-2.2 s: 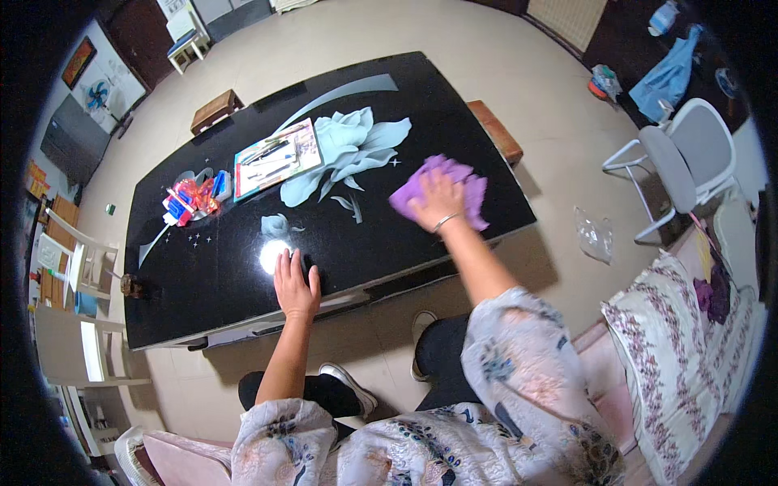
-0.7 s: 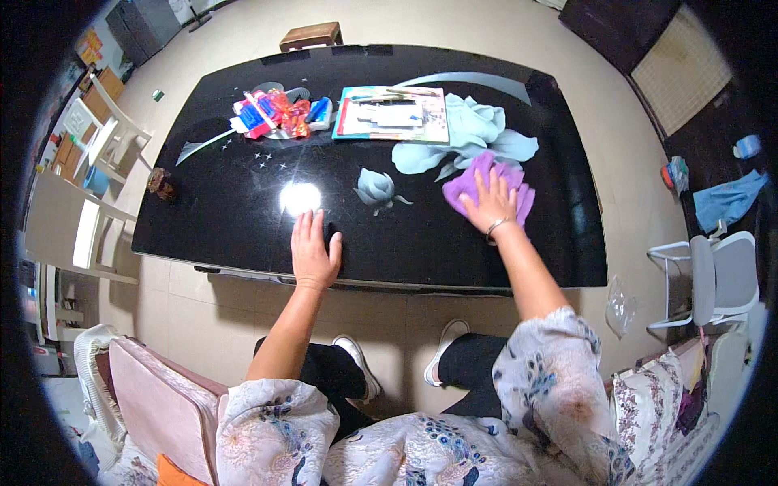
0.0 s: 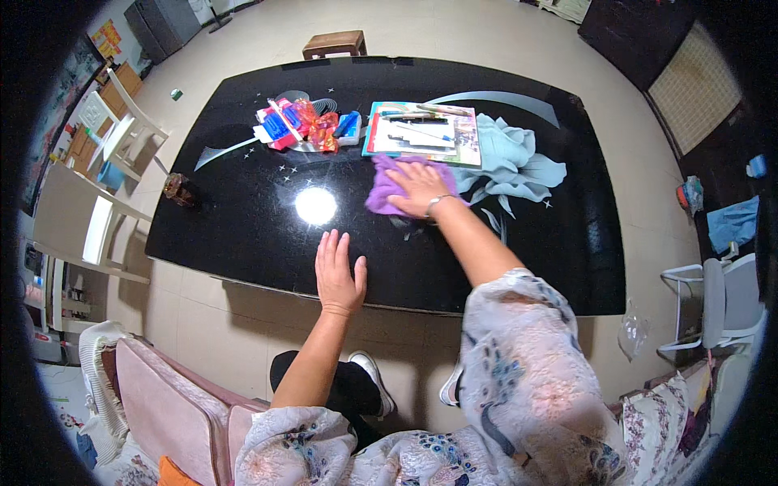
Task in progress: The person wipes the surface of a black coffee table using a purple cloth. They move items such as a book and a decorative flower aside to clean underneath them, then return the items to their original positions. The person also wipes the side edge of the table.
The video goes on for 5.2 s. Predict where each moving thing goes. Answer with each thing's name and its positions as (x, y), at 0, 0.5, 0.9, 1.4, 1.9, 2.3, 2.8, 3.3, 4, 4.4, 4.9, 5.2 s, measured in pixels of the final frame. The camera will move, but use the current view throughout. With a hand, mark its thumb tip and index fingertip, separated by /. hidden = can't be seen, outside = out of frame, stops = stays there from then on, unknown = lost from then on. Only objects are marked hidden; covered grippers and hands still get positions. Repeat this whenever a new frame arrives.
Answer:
purple cloth: (411, 187) (471, 201) (338, 170) (467, 208) (459, 196) (461, 193) (464, 233) (398, 235) (492, 280) (510, 274) (548, 263) (418, 251)
left hand: (359, 259)/(344, 235) (373, 258)/(357, 232) (358, 265)/(347, 237) (359, 261)/(347, 235) (360, 262)/(347, 236) (362, 263)/(349, 236) (358, 258)/(346, 233) (323, 246)/(313, 227) stops
right hand: (392, 201)/(390, 172) (448, 220)/(457, 187) (316, 187)/(316, 162) (458, 224)/(459, 201) (447, 208)/(446, 190) (454, 203)/(447, 189) (457, 247)/(451, 227) (375, 252)/(385, 219) (467, 292)/(482, 263) (486, 297)/(500, 252) (527, 263)/(552, 238) (390, 265)/(408, 228)

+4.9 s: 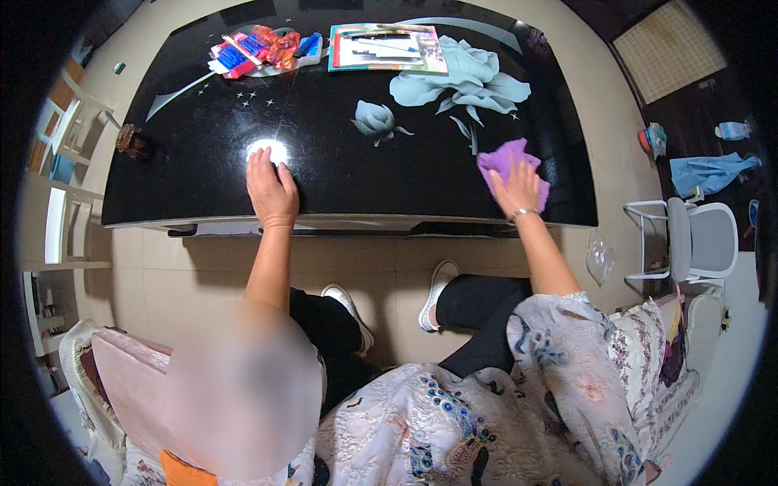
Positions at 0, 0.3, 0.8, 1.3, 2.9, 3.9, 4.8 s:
purple cloth: (512, 175) (381, 164) (423, 186) (283, 183) (390, 254) (352, 239) (382, 232)
left hand: (280, 164)/(266, 146) (276, 170)/(266, 150) (214, 196)/(200, 183) (207, 218)/(195, 208) (374, 246)/(380, 240) (333, 238)/(341, 228) (362, 219)/(366, 214)
right hand: (491, 175)/(514, 152) (352, 181)/(369, 143) (401, 202)/(414, 165) (284, 213)/(254, 181) (394, 235)/(397, 233) (377, 231)/(373, 207) (394, 226)/(393, 229)

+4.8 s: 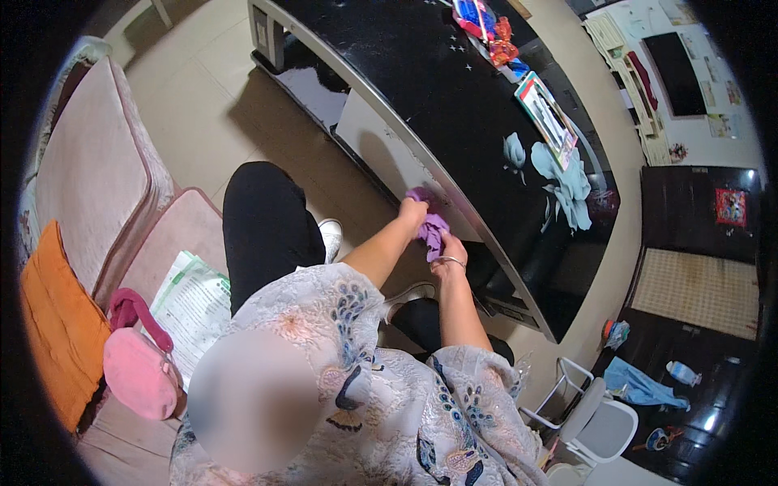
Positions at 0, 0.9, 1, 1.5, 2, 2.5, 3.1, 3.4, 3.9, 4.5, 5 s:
purple cloth: (430, 224) (382, 167) (383, 176) (378, 189) (365, 153) (458, 241) (406, 190) (461, 254) (375, 191) (378, 148) (437, 209)
left hand: (428, 202)/(431, 201) (377, 153)/(384, 156) (374, 159)/(380, 163) (376, 178)/(378, 180) (369, 143)/(376, 144) (459, 222)/(467, 226) (401, 167)/(412, 164) (452, 241)/(461, 237) (367, 171)/(376, 168) (368, 129)/(379, 123) (407, 184)/(432, 180)
right hand: (443, 228)/(439, 229) (391, 178)/(390, 179) (392, 180)/(393, 180) (386, 193)/(385, 187) (387, 163)/(382, 165) (477, 254)/(475, 246) (424, 205)/(424, 200) (478, 265)/(479, 258) (394, 191)/(387, 183) (402, 170)/(402, 165) (461, 241)/(462, 229)

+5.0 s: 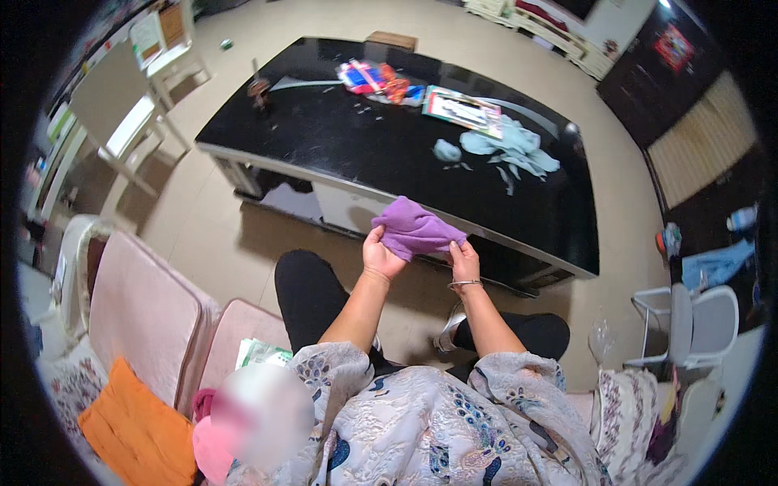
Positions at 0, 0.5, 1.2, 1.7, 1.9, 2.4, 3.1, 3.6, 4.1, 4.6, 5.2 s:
purple cloth: (416, 228) (477, 198) (491, 201) (564, 243) (548, 243) (581, 256) (546, 176) (539, 211) (481, 191) (521, 184) (539, 149)
left hand: (382, 223)/(398, 210) (433, 183)/(430, 173) (419, 174)/(415, 161) (418, 171)/(412, 160) (418, 169)/(410, 158) (418, 174)/(408, 160) (422, 183)/(414, 168) (425, 179)/(419, 164) (421, 183)/(417, 168) (421, 182)/(417, 164) (417, 112)/(410, 108)
right hand: (450, 241)/(446, 233) (512, 223)/(516, 213) (471, 196)/(479, 180) (546, 229)/(571, 226) (531, 238)/(545, 227) (570, 249)/(581, 239) (530, 167)/(539, 158) (522, 209)/(531, 193) (455, 194)/(466, 175) (504, 179)/(512, 165) (501, 143)/(497, 145)

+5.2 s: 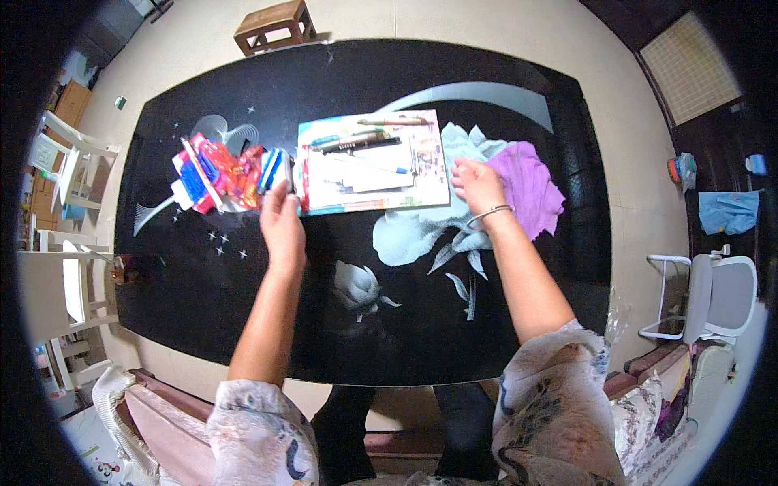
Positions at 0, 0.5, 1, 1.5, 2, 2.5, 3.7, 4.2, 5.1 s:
purple cloth: (525, 188) (525, 188) (525, 188) (525, 188) (433, 208) (410, 179) (460, 187) (579, 191) (590, 166)
colorful book with notepad and pens: (372, 162) (376, 183) (384, 284) (395, 322) stops
left hand: (293, 196)/(284, 181) (310, 211)/(306, 202) (320, 312)/(313, 300) (304, 290)/(297, 276) (316, 243)/(303, 215) (323, 245)/(311, 218) (329, 219)/(320, 194) (379, 156)/(364, 133) (381, 164)/(364, 139)
right hand: (457, 165)/(452, 162) (448, 194)/(450, 190) (456, 298)/(456, 292) (503, 263)/(509, 241) (404, 241)/(402, 205) (391, 220)/(383, 180) (421, 209)/(431, 175) (562, 186)/(578, 170) (576, 164)/(588, 142)

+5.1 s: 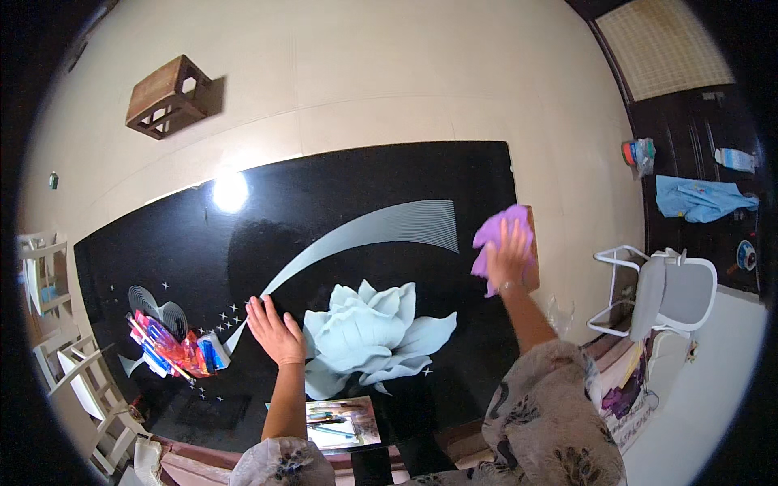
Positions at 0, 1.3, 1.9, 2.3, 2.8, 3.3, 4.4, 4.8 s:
purple cloth: (504, 247) (476, 186) (458, 206) (399, 265) (399, 263) (341, 242) (207, 239) (348, 157)
left hand: (285, 315)/(263, 296) (288, 315)/(266, 295) (284, 312)/(264, 292) (281, 308)/(261, 290) (333, 301)/(318, 277) (369, 267)/(361, 235) (231, 243)/(220, 219) (384, 166)/(370, 135)
right hand: (488, 244)/(505, 218) (454, 179)/(472, 158) (433, 211)/(446, 180) (381, 290)/(389, 254) (490, 320)/(516, 307) (492, 319)/(517, 307) (493, 321)/(518, 309) (481, 325)/(510, 311)

